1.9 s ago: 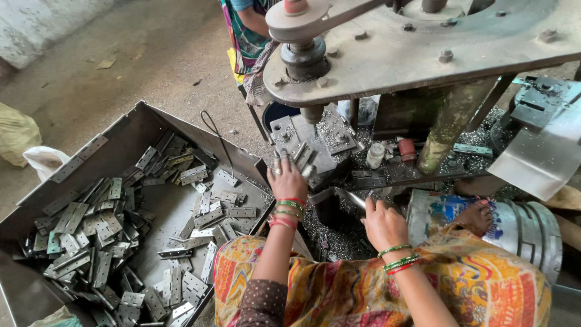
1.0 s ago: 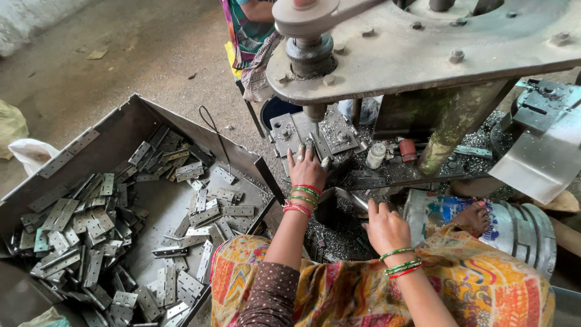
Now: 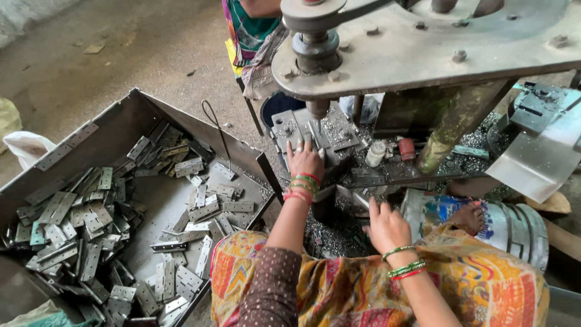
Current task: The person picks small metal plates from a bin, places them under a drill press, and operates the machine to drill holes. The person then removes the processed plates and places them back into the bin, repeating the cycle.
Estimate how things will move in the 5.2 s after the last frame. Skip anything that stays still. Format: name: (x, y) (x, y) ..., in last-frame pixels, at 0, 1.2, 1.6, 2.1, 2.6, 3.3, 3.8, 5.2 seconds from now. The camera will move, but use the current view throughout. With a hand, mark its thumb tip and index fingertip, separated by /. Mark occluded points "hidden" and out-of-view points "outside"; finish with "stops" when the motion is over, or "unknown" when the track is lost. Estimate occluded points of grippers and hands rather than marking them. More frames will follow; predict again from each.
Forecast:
steel hinge plate: (311, 135) (311, 123) (311, 123) (311, 123) (311, 123) (311, 123) (311, 123) (301, 118)
steel hinge plate: hidden hidden (203, 253) (202, 241) (269, 145) (307, 148) (333, 170) (310, 145)
left hand: (320, 152)/(314, 150) (272, 189)/(265, 175) (213, 253)/(206, 242) (209, 251)/(205, 242) (280, 160)/(278, 154) (318, 153)/(316, 149) (340, 184)/(339, 173) (319, 161)/(315, 158)
right hand: (364, 232)/(374, 200) (373, 217)/(381, 198) (375, 213)/(381, 197) (367, 221)/(372, 194) (364, 222)/(368, 197) (366, 221)/(369, 198) (364, 221)/(370, 198) (364, 236)/(376, 208)

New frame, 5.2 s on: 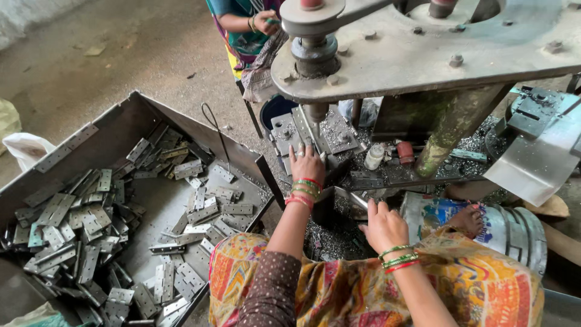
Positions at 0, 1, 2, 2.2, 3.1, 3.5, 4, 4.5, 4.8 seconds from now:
steel hinge plate: (310, 144) (311, 137) (326, 173) (314, 160) (322, 154) (317, 147) (314, 146) (313, 140) (309, 129)
left hand: (318, 159)/(314, 156) (316, 154)/(315, 156) (332, 182)/(329, 173) (313, 165)/(306, 157) (332, 171)/(322, 154) (328, 160)/(318, 148) (324, 159)/(317, 154) (324, 156)/(316, 153) (321, 152)/(314, 150)
right hand: (364, 233)/(375, 205) (368, 237)/(375, 205) (369, 217)/(373, 200) (368, 220)/(373, 198) (370, 218)/(373, 198) (370, 233)/(377, 205) (364, 234)/(373, 202) (367, 229)/(375, 202) (363, 245)/(374, 209)

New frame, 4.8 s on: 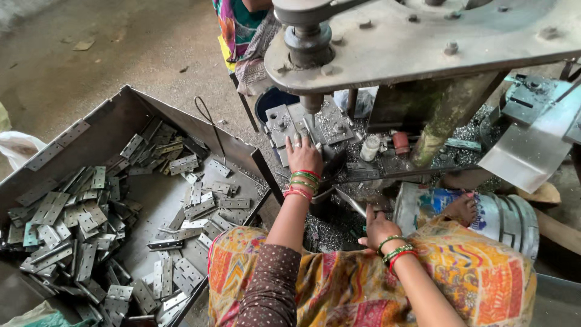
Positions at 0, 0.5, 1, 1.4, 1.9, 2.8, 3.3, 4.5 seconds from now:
metal drill press lever: (356, 207) (358, 211) (361, 210) (374, 193) (378, 192) (361, 200) stops
steel hinge plate: (164, 244) (164, 244) (164, 244) (164, 244) (177, 243) (306, 156) (324, 146) (322, 146)
left hand: (319, 153)/(313, 151) (318, 157)/(313, 157) (317, 147)/(313, 147) (252, 198)/(244, 190) (183, 242)/(188, 241) (319, 176)/(308, 155) (319, 157)/(319, 150) (323, 163)/(316, 154)
right hand: (362, 245)/(372, 208) (363, 250)/(375, 212) (363, 246)/(376, 211) (378, 208)/(386, 198) (390, 207)/(396, 202) (367, 212)/(372, 198) (370, 210)/(373, 200) (368, 216)/(374, 202)

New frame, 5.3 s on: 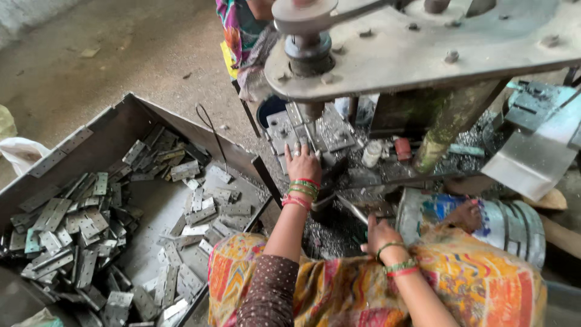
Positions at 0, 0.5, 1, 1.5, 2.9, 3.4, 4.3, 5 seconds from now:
steel hinge plate: (307, 138) (305, 134) (308, 137) (307, 132) (303, 150) (312, 146) (309, 141) (306, 129)
left hand: (312, 155)/(309, 153) (312, 154)/(309, 152) (314, 159)/(312, 159) (312, 150)/(310, 147) (303, 165)/(288, 150) (325, 161)/(314, 155) (312, 156)/(311, 152) (319, 150)/(313, 155)
right hand: (361, 246)/(373, 214) (361, 249)/(374, 213) (362, 249)/(376, 217) (367, 256)/(377, 216) (363, 218)/(372, 205) (366, 225)/(372, 203) (363, 241)/(374, 205) (365, 236)/(374, 203)

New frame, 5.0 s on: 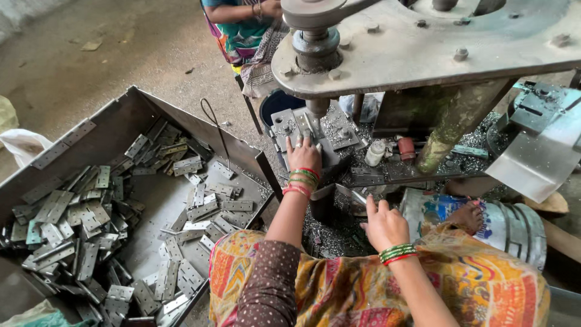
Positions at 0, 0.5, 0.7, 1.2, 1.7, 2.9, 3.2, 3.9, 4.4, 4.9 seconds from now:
metal drill press lever: (360, 198) (366, 199) (368, 191) (375, 189) (372, 194) (366, 197) (365, 199) (362, 201) (363, 199) (361, 204)
steel hinge plate: hidden hidden hidden (173, 261) (188, 261) (193, 239) (264, 176) (307, 161) (333, 164) (319, 153)
left hand: (320, 146)/(315, 150) (289, 184)/(285, 168) (213, 224)/(203, 216) (180, 255)/(174, 246) (189, 257)/(180, 249) (192, 243)/(181, 230) (254, 168)/(246, 147) (310, 177)/(314, 161) (339, 177)/(340, 167) (327, 170)/(323, 157)
right hand: (366, 232)/(375, 199) (368, 220)/(381, 204) (378, 209)/(387, 203) (386, 206)/(393, 197) (381, 212)/(388, 202) (374, 217)/(380, 197) (371, 216)/(378, 200) (371, 216)/(377, 201) (371, 215)/(377, 201) (378, 215)/(376, 202)

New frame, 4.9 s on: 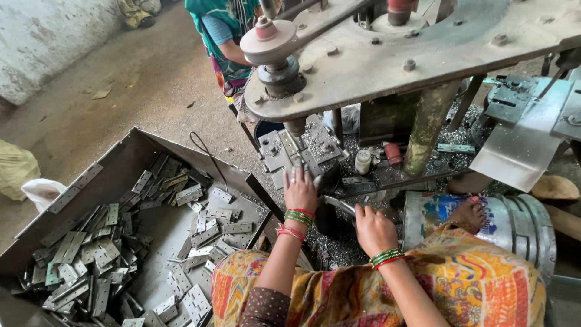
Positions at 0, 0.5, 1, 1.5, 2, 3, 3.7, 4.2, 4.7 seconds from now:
metal drill press lever: (346, 208) (351, 213) (349, 209) (349, 208) (349, 205) (352, 211) (348, 207) (348, 208) (355, 220)
steel hinge plate: (291, 141) (292, 136) (286, 135) (286, 135) (283, 130) hidden hidden hidden hidden
steel hinge plate: (303, 164) (304, 159) (299, 157) (299, 156) (296, 150) (293, 140) (290, 161) (305, 168) (301, 157)
left hand: (312, 180)/(307, 168) (307, 174)/(302, 166) (306, 175)/(301, 171) (307, 170)/(302, 170) (303, 168)/(300, 167) (303, 161)/(301, 163) (307, 169)/(301, 163) (312, 186)/(294, 174) (314, 174)/(304, 171)
right hand: (362, 217)/(360, 205) (360, 238)/(367, 212) (361, 235)/(366, 211) (356, 235)/(363, 211) (356, 231)/(361, 204) (360, 235)/(365, 208) (358, 221)/(360, 206) (355, 224)/(360, 211) (372, 255)/(370, 215)

